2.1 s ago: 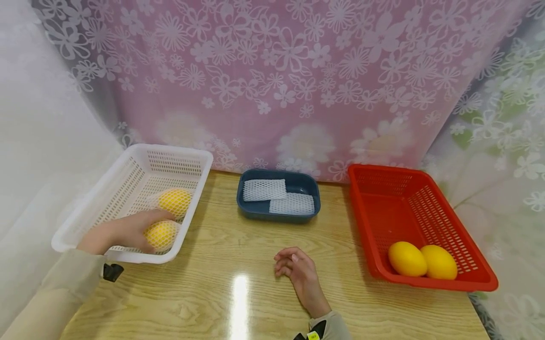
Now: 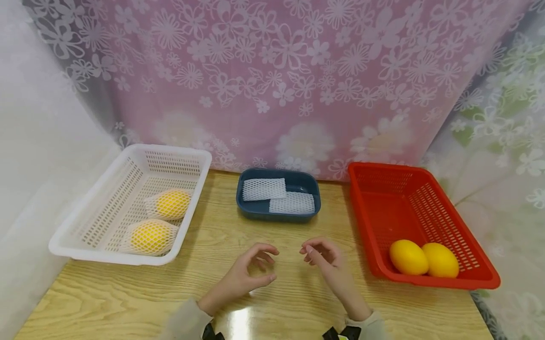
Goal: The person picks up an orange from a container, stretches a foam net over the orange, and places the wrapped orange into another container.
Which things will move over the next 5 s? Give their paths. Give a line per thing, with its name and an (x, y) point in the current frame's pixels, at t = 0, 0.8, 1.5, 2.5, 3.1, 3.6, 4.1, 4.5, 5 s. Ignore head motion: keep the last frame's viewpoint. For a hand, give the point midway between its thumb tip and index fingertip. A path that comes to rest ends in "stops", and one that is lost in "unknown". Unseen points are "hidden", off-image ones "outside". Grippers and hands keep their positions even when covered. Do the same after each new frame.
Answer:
orange: (409, 258) (407, 257) (400, 255) (401, 229) (328, 242) (293, 258) (282, 267) (273, 275) (272, 275)
left hand: (281, 261) (284, 267) (284, 269) (284, 270) (285, 269) (282, 262) (283, 265) (287, 273) (285, 273)
right hand: (311, 246) (398, 241) (393, 251) (394, 224) (324, 239) (291, 255) (282, 256) (279, 261) (289, 264)

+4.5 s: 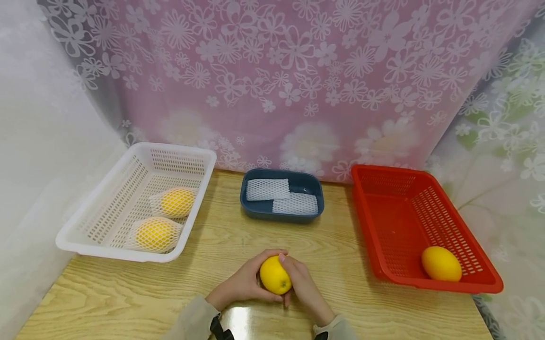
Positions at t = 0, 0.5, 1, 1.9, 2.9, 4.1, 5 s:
left hand: (290, 273) (288, 273) (285, 263) (286, 262) (287, 264) (288, 269) (288, 270)
right hand: (282, 261) (292, 264) (287, 253) (280, 264) (292, 261) (281, 206) (290, 189)

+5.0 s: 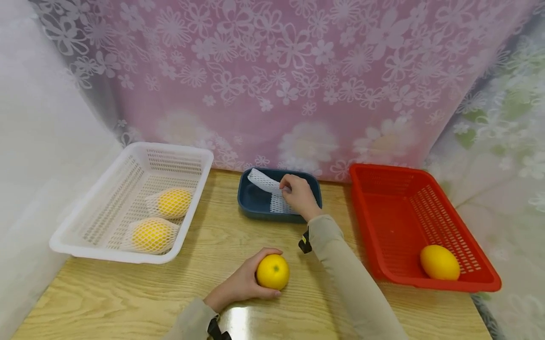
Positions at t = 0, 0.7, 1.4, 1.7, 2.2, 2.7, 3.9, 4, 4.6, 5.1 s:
white foam net: (267, 182) (282, 173) (314, 191) (311, 205) (304, 221) (293, 245) (275, 290) (278, 291) (267, 296) (281, 289)
left hand: (286, 270) (286, 270) (287, 269) (286, 269) (286, 267) (285, 265) (279, 262) (279, 264) (285, 266) (265, 266)
right hand: (288, 189) (305, 182) (312, 200) (309, 217) (305, 230) (297, 250) (288, 273) (289, 271) (288, 269) (294, 261)

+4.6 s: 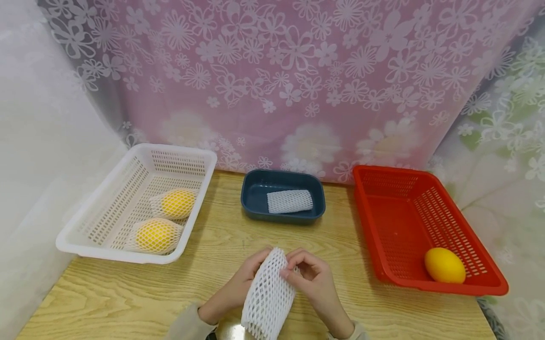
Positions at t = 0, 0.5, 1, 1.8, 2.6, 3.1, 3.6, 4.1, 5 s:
white foam net: (269, 297) (284, 290) (245, 290) (254, 284) (283, 274) (283, 259) (284, 262) (280, 270) (279, 272)
left hand: (287, 267) (267, 267) (257, 250) (268, 248) (289, 257) (272, 239) (272, 243) (271, 250) (267, 258)
right hand: (290, 270) (297, 262) (293, 261) (283, 276) (301, 245) (302, 243) (309, 243) (305, 255) (300, 259)

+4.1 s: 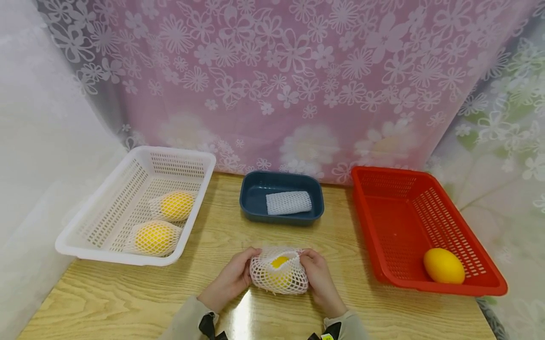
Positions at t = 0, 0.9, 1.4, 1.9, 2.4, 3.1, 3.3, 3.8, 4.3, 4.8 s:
orange: (278, 273) (278, 273) (278, 273) (277, 271) (277, 271) (276, 270) (275, 272) (267, 270) stops
white foam net: (278, 271) (278, 274) (277, 275) (278, 275) (278, 276) (279, 276) (276, 277) (268, 273) stops
left hand: (270, 251) (266, 259) (264, 259) (279, 256) (288, 270) (289, 272) (287, 271) (281, 268) (280, 267) (277, 268)
right hand: (304, 256) (298, 261) (299, 259) (298, 259) (297, 257) (294, 254) (293, 254) (285, 254) (285, 257) (285, 259)

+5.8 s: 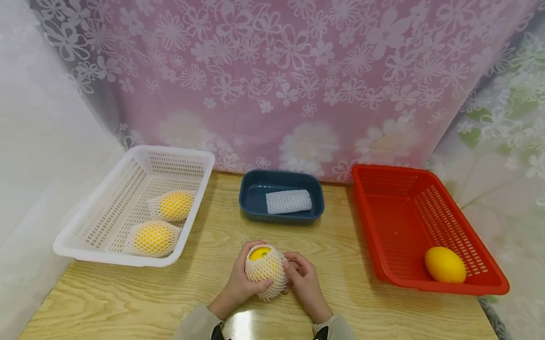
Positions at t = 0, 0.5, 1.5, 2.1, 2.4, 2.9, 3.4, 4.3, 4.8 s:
orange: (264, 267) (264, 269) (269, 274) (269, 267) (269, 266) (269, 270) (241, 261) (136, 202) (125, 216)
white foam net: (267, 271) (265, 273) (269, 277) (269, 272) (269, 271) (268, 275) (241, 266) (141, 202) (130, 216)
left hand: (275, 260) (273, 255) (272, 256) (276, 258) (278, 259) (278, 259) (258, 253) (151, 205) (139, 217)

